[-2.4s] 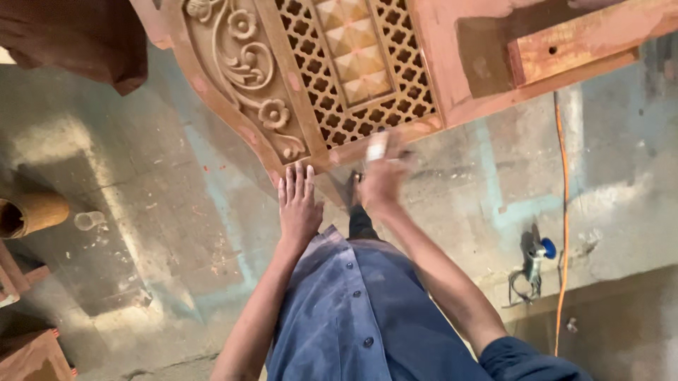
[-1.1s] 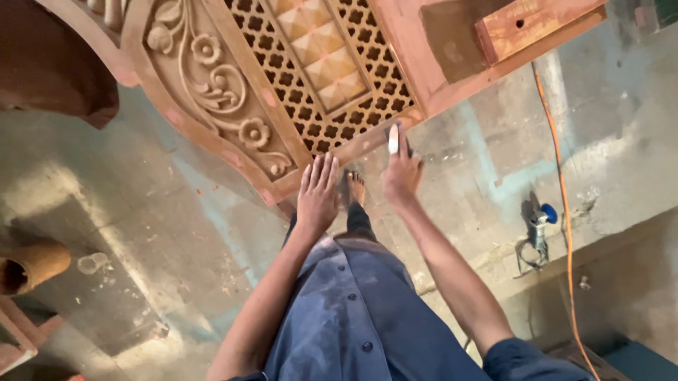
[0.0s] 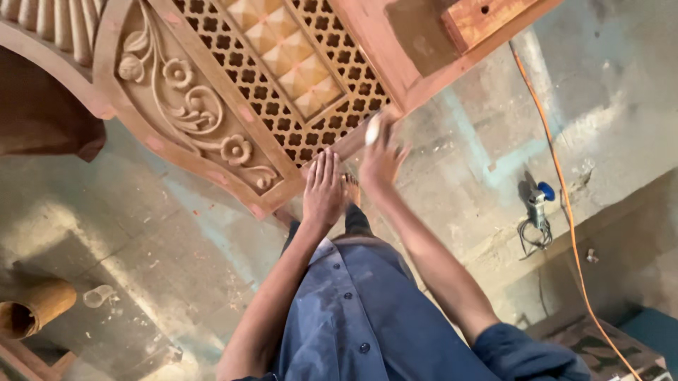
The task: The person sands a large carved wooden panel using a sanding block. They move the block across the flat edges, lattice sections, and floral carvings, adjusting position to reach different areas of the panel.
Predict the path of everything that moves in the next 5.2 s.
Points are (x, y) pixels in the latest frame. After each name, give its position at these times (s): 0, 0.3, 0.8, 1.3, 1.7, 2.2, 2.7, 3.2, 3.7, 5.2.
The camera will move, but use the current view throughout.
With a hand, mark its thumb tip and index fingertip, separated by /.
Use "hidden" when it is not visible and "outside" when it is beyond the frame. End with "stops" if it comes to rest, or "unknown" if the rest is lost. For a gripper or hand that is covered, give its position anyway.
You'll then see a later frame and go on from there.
dark grey sanding block: (381, 120) (397, 104) (365, 130) (395, 100) (398, 98) (358, 140) (324, 153) (329, 172) (336, 167) (302, 165)
left hand: (342, 189)/(332, 154) (340, 190)/(334, 155) (335, 188)/(335, 153) (332, 188)/(335, 153) (337, 190)/(334, 153) (323, 199)/(319, 161) (299, 204)/(285, 176) (323, 159)/(311, 141) (325, 157)/(307, 138) (241, 184)/(233, 178)
right hand: (378, 149)/(379, 114) (385, 137)/(394, 107) (374, 145)/(375, 113) (384, 147)/(387, 112) (381, 148)/(394, 113) (355, 162)/(367, 132) (327, 180)/(326, 161) (323, 204)/(319, 184) (329, 201)/(318, 173) (315, 190)/(315, 157)

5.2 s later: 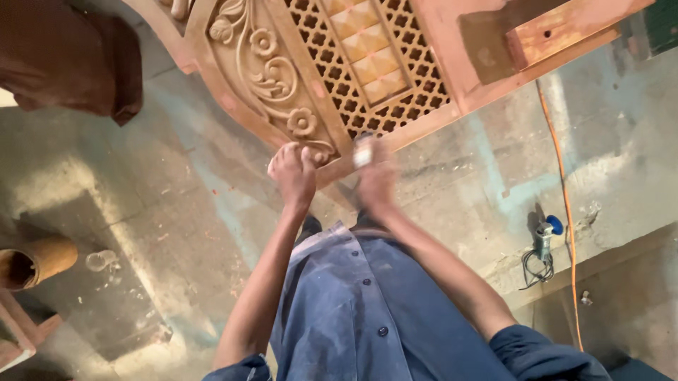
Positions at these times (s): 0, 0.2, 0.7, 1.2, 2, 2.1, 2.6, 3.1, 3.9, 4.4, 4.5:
dark grey sanding block: (367, 143) (348, 161) (383, 141) (334, 167) (345, 162) (351, 160) (343, 124) (341, 97) (349, 127) (339, 126) (339, 129)
left hand: (307, 151)/(299, 145) (298, 180)/(289, 171) (317, 200)/(312, 177) (301, 195)/(293, 176) (348, 191)/(337, 165) (364, 181)/(343, 156) (373, 115)/(336, 107) (350, 89)/(317, 77) (359, 132)/(342, 116) (343, 131)/(318, 121) (353, 132)/(330, 119)
right hand: (372, 169)/(382, 136) (351, 184)/(349, 152) (358, 180)/(370, 151) (340, 184)/(350, 155) (354, 188)/(345, 154) (369, 182)/(352, 155) (403, 105)/(395, 91) (358, 79)/(355, 57) stops

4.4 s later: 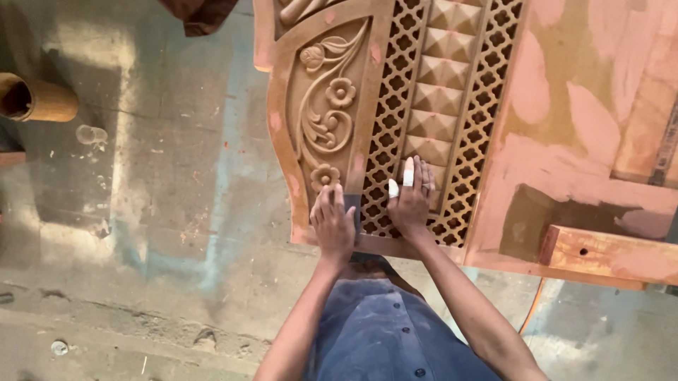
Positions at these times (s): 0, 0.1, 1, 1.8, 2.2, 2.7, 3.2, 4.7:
dark grey sanding block: (351, 208) (349, 212) (350, 190) (358, 155) (361, 132) (354, 181) (350, 187) (376, 73)
left hand: (352, 215)/(336, 193) (359, 222)/(347, 199) (381, 195)/(358, 165) (382, 184)/(363, 154) (383, 169)/(364, 139) (377, 196)/(357, 165) (377, 195)/(359, 165) (406, 83)/(387, 45)
right hand: (395, 180)/(410, 160) (395, 182)/(409, 162) (393, 182)/(407, 160) (396, 177)/(412, 157) (394, 181)/(409, 160) (394, 179)/(411, 159) (394, 182)/(410, 162) (412, 88)/(428, 60)

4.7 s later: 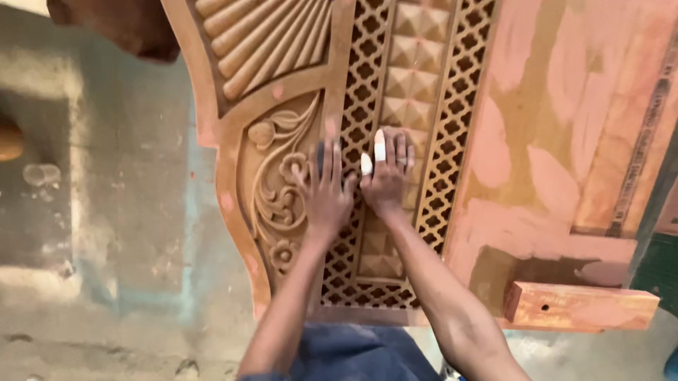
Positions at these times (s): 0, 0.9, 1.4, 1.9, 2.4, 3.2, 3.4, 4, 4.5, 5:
dark grey sanding block: (326, 158) (339, 116) (341, 41) (325, 155) (327, 122) (329, 106) (328, 145) (324, 102) (321, 137) (322, 138)
left hand: (359, 165)/(335, 131) (372, 133)/(346, 93) (375, 76)/(351, 34) (353, 160)/(331, 127) (350, 146)/(333, 116) (355, 141)/(331, 111) (357, 156)/(334, 126) (350, 138)/(333, 107) (355, 148)/(330, 115) (357, 147)/(333, 112)

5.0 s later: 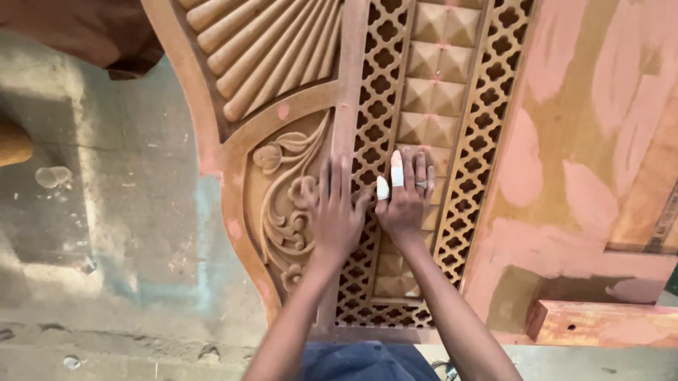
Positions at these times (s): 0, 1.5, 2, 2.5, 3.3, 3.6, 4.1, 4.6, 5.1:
dark grey sanding block: (335, 173) outside (342, 37) outside outside (347, 31) (360, 80) (336, 204) (319, 349)
left hand: (373, 181)/(346, 145) (390, 14)/outside (383, 34)/outside (391, 8)/outside (395, 8)/outside (386, 48)/(363, 2) (390, 120)/(369, 76) (365, 230)/(343, 200) (343, 363)/(323, 341)
right hand: (386, 179)/(401, 152) (388, 179)/(402, 153) (384, 179)/(401, 153) (388, 179)/(404, 153) (386, 179)/(402, 153) (384, 178)/(403, 152) (387, 178)/(403, 153) (393, 183)/(403, 161) (369, 293)/(385, 268)

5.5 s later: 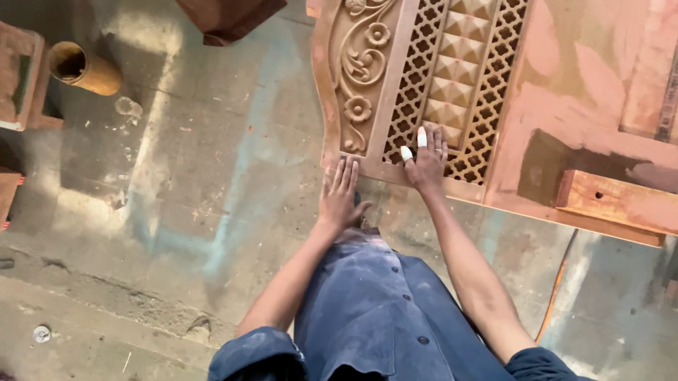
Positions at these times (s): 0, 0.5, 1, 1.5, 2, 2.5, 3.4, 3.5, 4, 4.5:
dark grey sanding block: (349, 182) (352, 166) (331, 153) (348, 162) (329, 151) (324, 146) (320, 150) (323, 157) (320, 150) (322, 138)
left hand: (359, 191)/(348, 156) (343, 173)/(349, 168) (327, 163)/(327, 170) (320, 134)/(331, 124) (309, 116)/(352, 105) (306, 119)/(352, 109) (295, 117)/(347, 114) (294, 117)/(346, 115) (304, 114)/(345, 113) (306, 110)/(347, 114)
right hand: (404, 150)/(424, 128) (393, 178)/(401, 165) (329, 155)/(335, 140) (341, 177)/(359, 154) (297, 148)/(331, 149) (294, 129)/(321, 138) (299, 131)/(322, 150) (300, 131)/(317, 147) (305, 127)/(321, 149) (300, 121)/(322, 147)

